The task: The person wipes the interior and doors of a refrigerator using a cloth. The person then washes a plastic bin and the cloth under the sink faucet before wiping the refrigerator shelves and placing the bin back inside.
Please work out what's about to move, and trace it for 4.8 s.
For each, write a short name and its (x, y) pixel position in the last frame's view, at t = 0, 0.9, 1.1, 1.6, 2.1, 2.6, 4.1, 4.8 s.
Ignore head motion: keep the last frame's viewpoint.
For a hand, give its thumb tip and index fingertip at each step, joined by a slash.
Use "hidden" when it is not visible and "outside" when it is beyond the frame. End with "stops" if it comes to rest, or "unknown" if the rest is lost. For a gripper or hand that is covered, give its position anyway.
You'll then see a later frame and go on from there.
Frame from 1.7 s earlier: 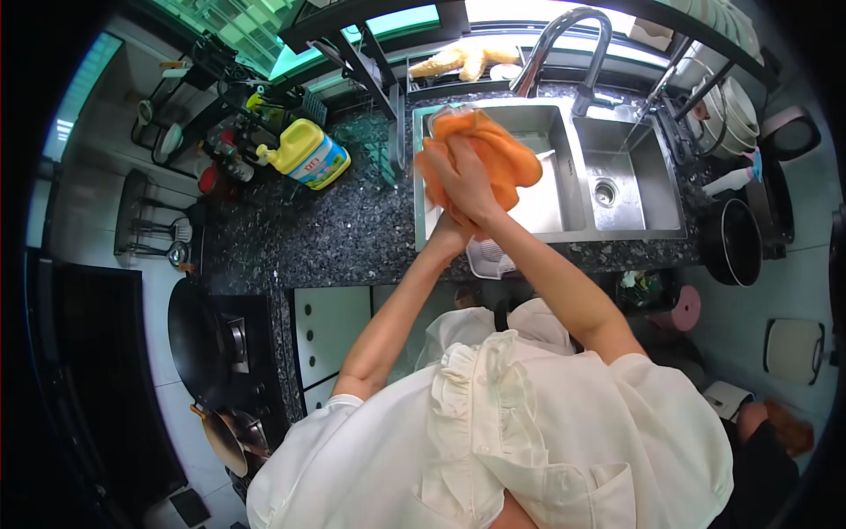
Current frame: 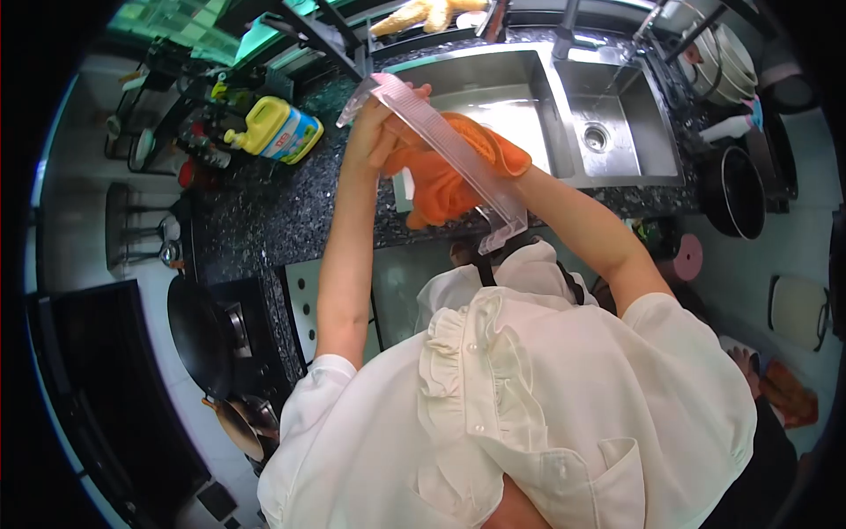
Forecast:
orange cloth: (452, 169) (494, 156) (488, 172) (515, 102) (502, 147) (576, 179) outside outside
clear plastic door bin: (439, 152) (385, 139) (383, 138) (431, 174) (475, 231) (489, 200) outside outside
left hand: (391, 94)/(407, 87) (413, 138)/(411, 123) (415, 136)/(409, 124) (434, 194)/(435, 166) (479, 230)/(483, 216) (488, 210)/(506, 210) outside outside
right hand: (430, 177)/(413, 156) (472, 132)/(469, 118) (452, 172)/(459, 146) (508, 71)/(500, 77) (507, 137)/(513, 120) (590, 174)/(595, 161) outside outside

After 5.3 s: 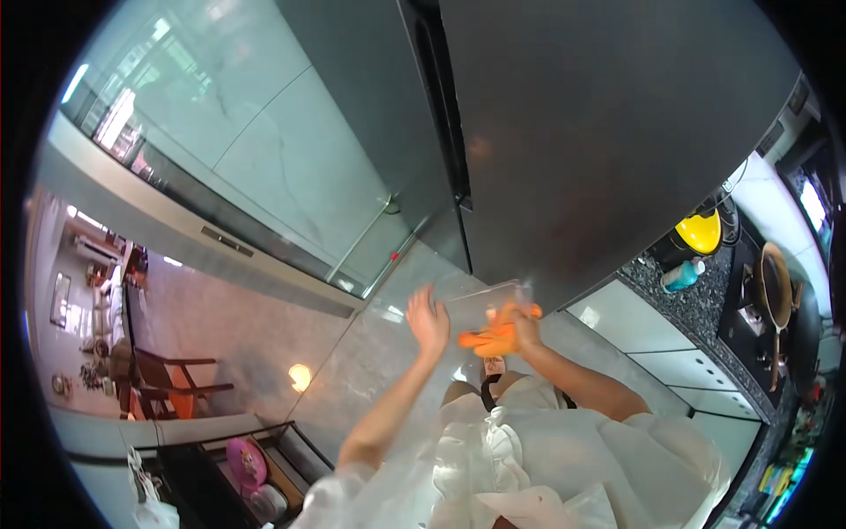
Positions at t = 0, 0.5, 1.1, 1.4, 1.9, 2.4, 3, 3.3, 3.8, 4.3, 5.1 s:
orange cloth: (497, 336) (523, 405) (462, 448) (455, 444) (441, 417) (414, 408) (414, 310) (391, 308) (401, 281) (387, 235) (382, 229)
clear plastic door bin: (486, 309) (533, 381) (473, 433) (467, 427) (440, 398) (409, 382) (397, 304) (404, 283) (403, 258) (374, 219) (374, 214)
gray refrigerator door: (381, 106) (372, 58) (369, 84) (308, 116) (298, 141) (305, 151) stops
left hand: (441, 302)/(431, 283) (452, 160)/(406, 153) (401, 194)/(371, 178) (328, 215)/(328, 202) (303, 213)/(304, 208) (344, 283)/(348, 287) (373, 317)/(378, 322) (378, 296)/(382, 301) (348, 268)/(334, 265) (342, 243)/(345, 250) (353, 235)/(362, 238)
right hand: (511, 309)/(507, 306) (543, 405)/(544, 400) (474, 455)/(474, 449) (472, 446)/(473, 442) (465, 413)/(461, 407) (435, 404)/(432, 393) (400, 311)/(404, 315) (387, 303)/(392, 307) (394, 279)/(395, 285) (370, 239)/(374, 245) (366, 235)/(369, 241)

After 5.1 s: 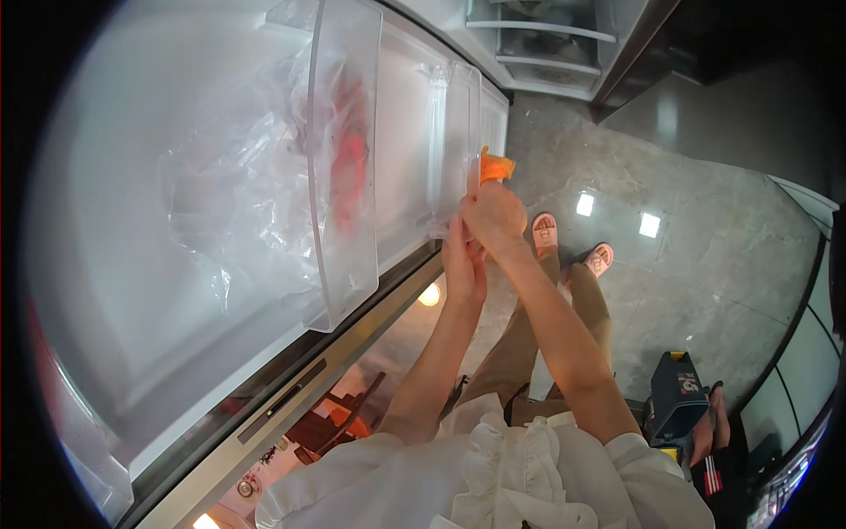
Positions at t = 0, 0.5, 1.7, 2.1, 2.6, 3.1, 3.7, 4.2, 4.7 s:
orange cloth: (494, 168) (492, 170) (499, 144) (500, 168) (502, 190) (492, 149) (493, 148) (487, 131) (483, 109)
clear plastic door bin: (457, 148) (456, 153) (461, 149) (464, 148) (483, 142) (461, 150) (458, 139) (457, 147) (450, 149)
left hand: (451, 219)/(468, 207) (459, 225)/(472, 216) (463, 221)/(477, 212) (465, 216)/(477, 213) (458, 206)/(465, 203) (457, 220)/(472, 210) (469, 217)/(481, 209) (461, 227)/(475, 221) (451, 227)/(462, 222)
right hand: (474, 200)/(483, 203) (472, 204)/(482, 205) (472, 168)/(490, 178) (474, 169)/(491, 179) (479, 162)/(492, 175) (472, 169)/(486, 178) (465, 153)/(486, 166) (464, 130)/(479, 132) (458, 128)/(476, 128)

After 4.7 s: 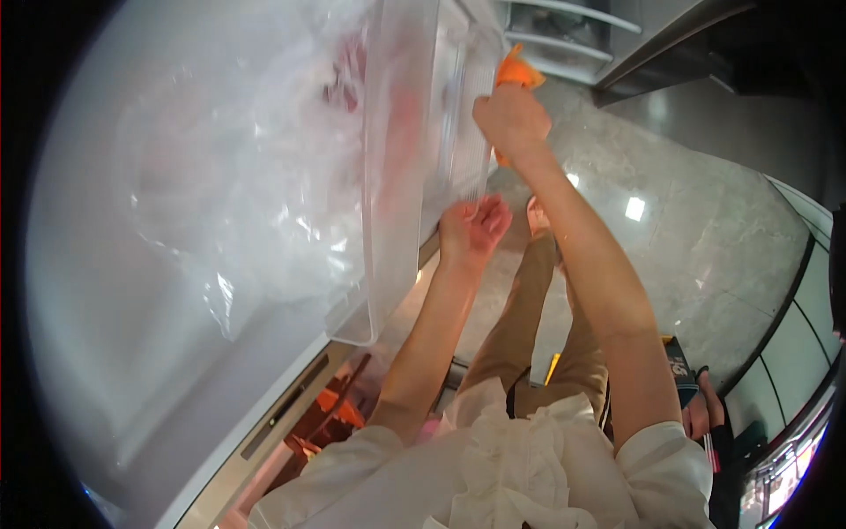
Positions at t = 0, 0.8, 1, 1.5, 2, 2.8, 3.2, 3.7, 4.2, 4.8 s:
orange cloth: (516, 82) (527, 148) (593, 247) (581, 285) (440, 145) (453, 163) (460, 153) (454, 170) (473, 140) (393, 175)
gray refrigerator door: (238, 192) (238, 192) (163, 197) (58, 363) stops
clear plastic bag with red food: (271, 172) (271, 172) (271, 172) (271, 172) (332, 8) (354, 86) (283, 129) (512, 356) (469, 288) (469, 277)
clear plastic door bin: (394, 165) (394, 165) (394, 165) (394, 165) (394, 165) (394, 165) (394, 165) (388, 114) (369, 138) (358, 115)
left hand: (471, 206)/(484, 201) (469, 199)/(487, 206) (496, 277)/(479, 253) (343, 299)/(173, 240) (304, 95)/(272, 84) (333, 67)/(354, 77) (196, 190)/(194, 183) (456, 396)/(470, 375) (328, 326)/(408, 262) (350, 285)/(401, 241)
right hand: (488, 100)/(504, 102) (511, 116)/(499, 133) (624, 217)/(590, 213) (578, 269)/(555, 234) (304, 70)/(367, 83) (334, 93)/(401, 89) (334, 79)/(403, 83) (340, 94)/(381, 107) outside/(372, 80) (382, 43)/(350, 137)

